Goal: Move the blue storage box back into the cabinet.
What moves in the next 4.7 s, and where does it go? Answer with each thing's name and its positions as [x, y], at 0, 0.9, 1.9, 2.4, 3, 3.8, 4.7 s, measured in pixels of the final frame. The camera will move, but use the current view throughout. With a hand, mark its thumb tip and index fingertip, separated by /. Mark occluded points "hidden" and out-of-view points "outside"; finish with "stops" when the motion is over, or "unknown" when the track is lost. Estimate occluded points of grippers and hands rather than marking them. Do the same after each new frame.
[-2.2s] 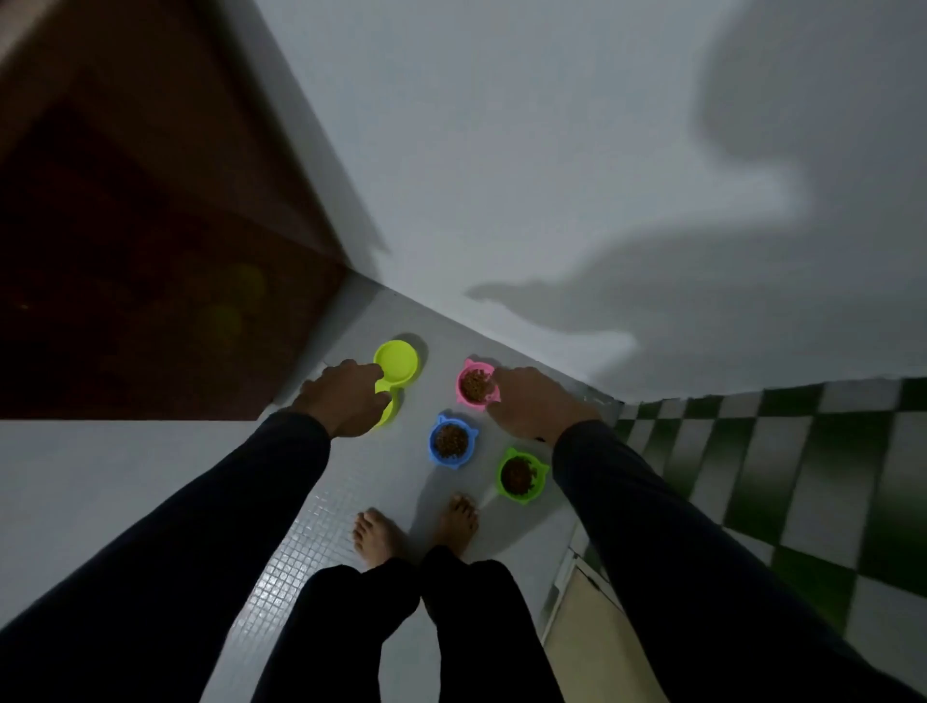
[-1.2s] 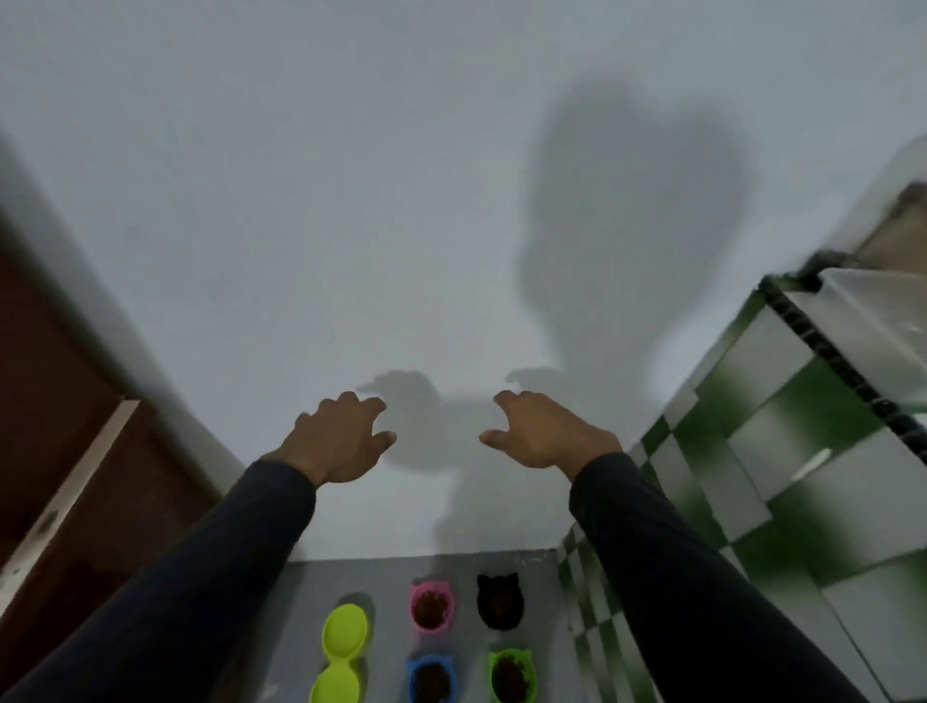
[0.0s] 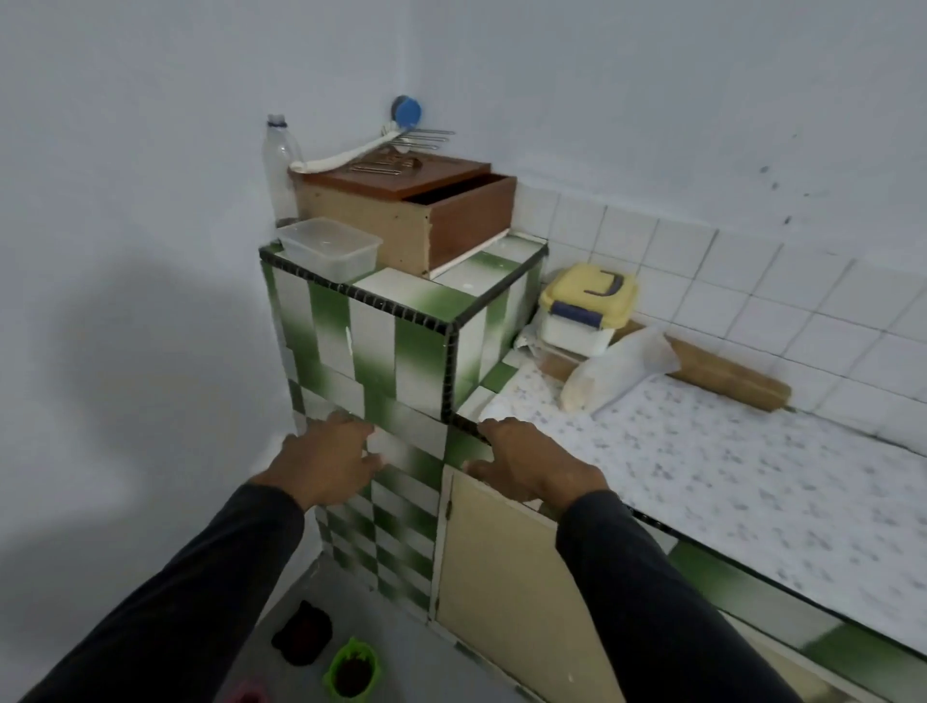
left hand: [384, 455]/[375, 434] [782, 575]/[750, 531] outside outside outside outside outside
right hand: [463, 462]/[484, 433] outside outside outside outside outside outside

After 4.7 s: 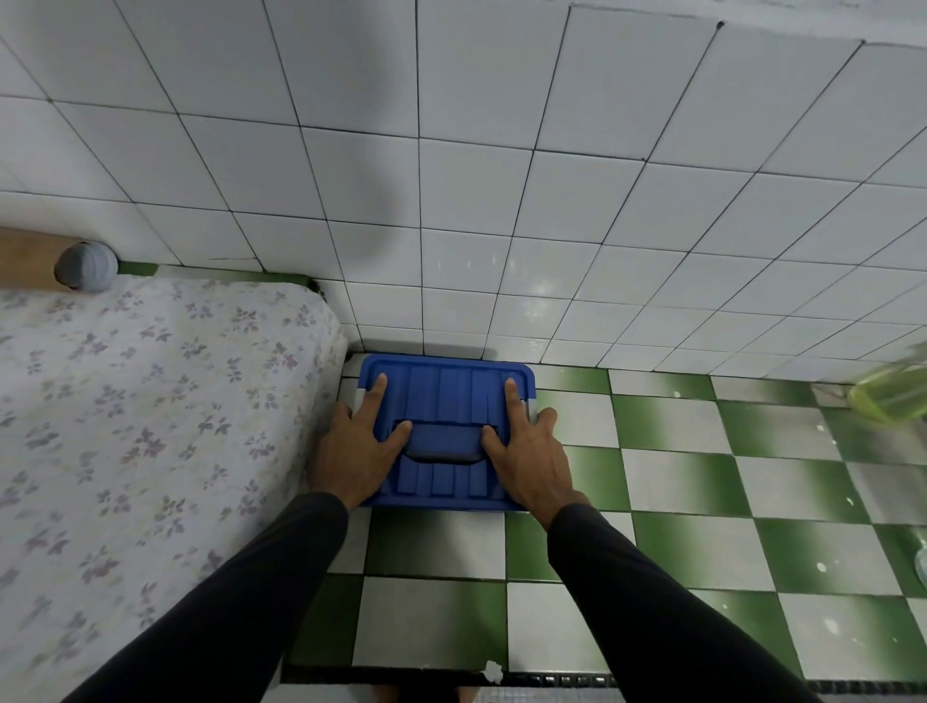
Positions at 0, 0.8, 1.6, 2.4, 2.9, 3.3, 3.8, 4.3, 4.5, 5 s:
blue storage box: [445, 432] [426, 500] outside outside outside outside outside [445, 662] [444, 646] [446, 612]
left hand: [409, 420]/[378, 370] [388, 473]/[353, 414] outside/[360, 620] outside outside outside/[386, 696] [419, 681]/[397, 640] [421, 632]/[403, 601] [423, 616]/[406, 587] [426, 586]/[409, 557]
right hand: [484, 427]/[515, 377] [476, 487]/[515, 429] outside/[574, 625] outside outside outside/[505, 701] [468, 677]/[489, 640] [466, 631]/[488, 598] [466, 615]/[488, 585] [471, 578]/[489, 555]

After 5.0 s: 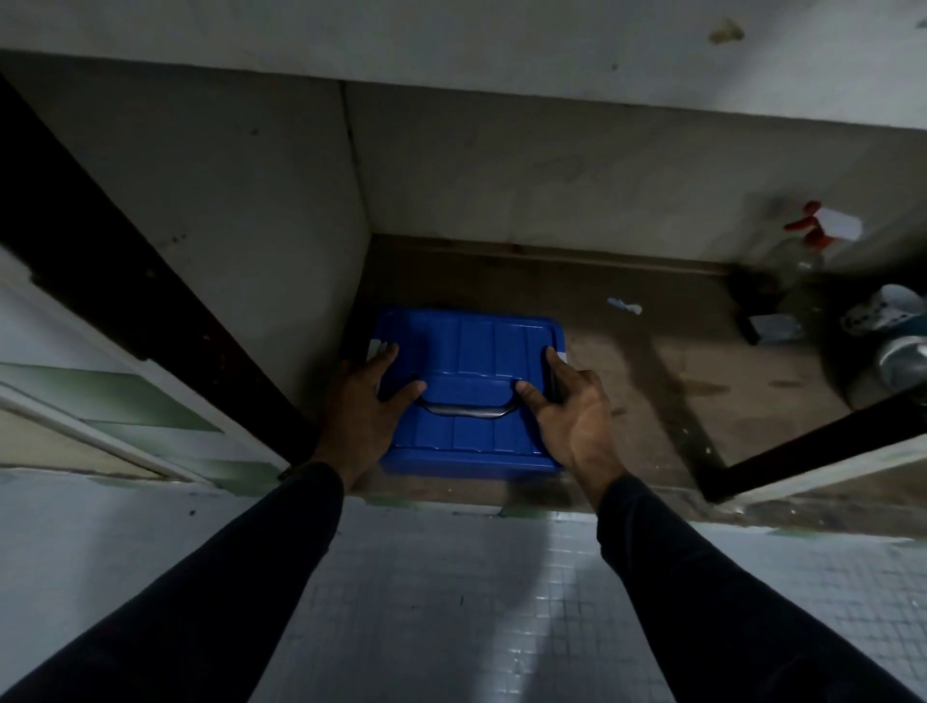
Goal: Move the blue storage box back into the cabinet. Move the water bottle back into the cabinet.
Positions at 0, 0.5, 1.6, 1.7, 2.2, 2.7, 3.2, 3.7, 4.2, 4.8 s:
blue storage box: [468, 391] [466, 376] [487, 345] [487, 345] [487, 345] [487, 345] [487, 345] [487, 345] hidden hidden
left hand: [423, 382]/[392, 347] [419, 367]/[394, 334] [411, 515]/[400, 459] [407, 557]/[394, 495] unknown
right hand: [518, 379]/[553, 346] [516, 370]/[546, 343] [533, 526]/[546, 478] [561, 576]/[569, 512] unknown

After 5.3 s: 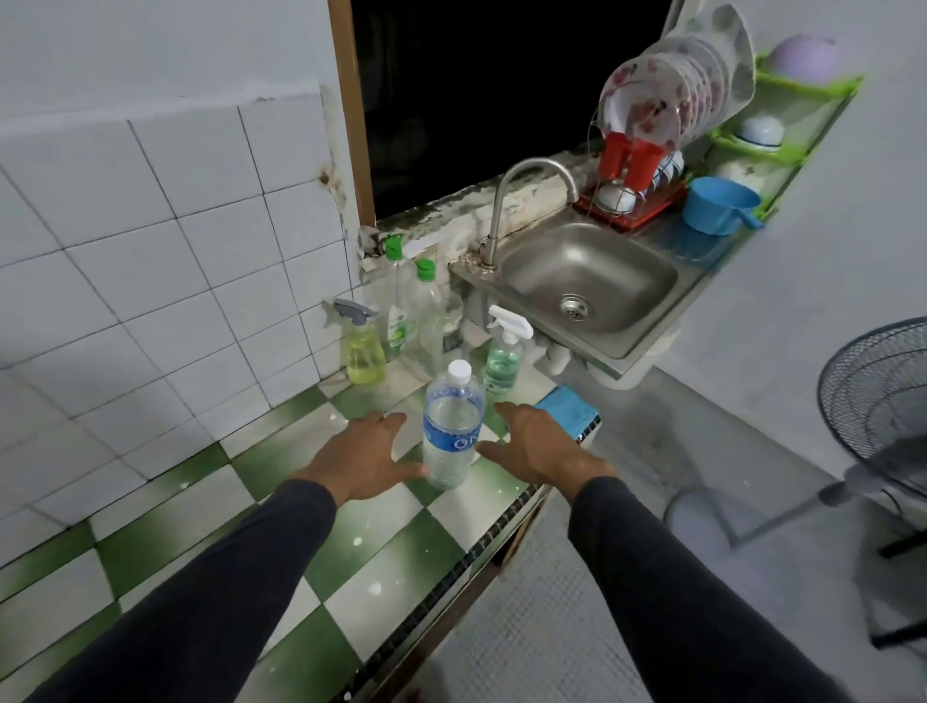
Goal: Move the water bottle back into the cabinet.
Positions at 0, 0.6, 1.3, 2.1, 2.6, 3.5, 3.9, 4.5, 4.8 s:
clear water bottle with blue label: [452, 426] [452, 426] [450, 410] [449, 405] [440, 421] [398, 512] [376, 654] outside outside
left hand: [430, 468]/[400, 411] [452, 470]/[416, 415] [469, 454]/[444, 408] [472, 449]/[447, 406] [465, 469]/[437, 423] [429, 569]/[402, 513] outside/[379, 636] outside outside
right hand: [478, 443]/[497, 409] [442, 412]/[458, 354] [434, 381]/[436, 354] [428, 372]/[435, 352] [419, 390]/[427, 365] [358, 519]/[370, 471] outside/[337, 648] outside outside

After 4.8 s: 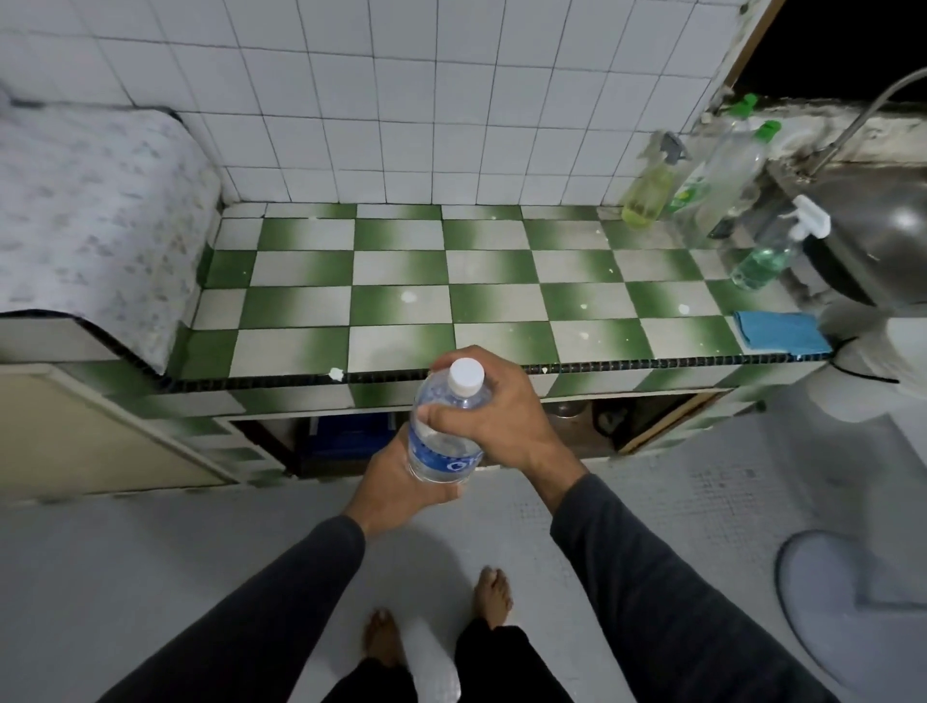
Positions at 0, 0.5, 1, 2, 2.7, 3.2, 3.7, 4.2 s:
clear water bottle with blue label: [449, 425] [427, 441] [427, 449] [422, 449] [426, 418] [426, 409] stops
left hand: [468, 489]/[447, 423] [453, 493]/[434, 446] [447, 493]/[431, 454] [435, 476]/[424, 447] [439, 445]/[429, 423] [438, 436]/[427, 414] stops
right hand: [422, 410]/[439, 372] [402, 425]/[411, 391] [406, 438]/[415, 411] [408, 448]/[416, 433] [415, 416]/[416, 401] [416, 405]/[420, 396] stops

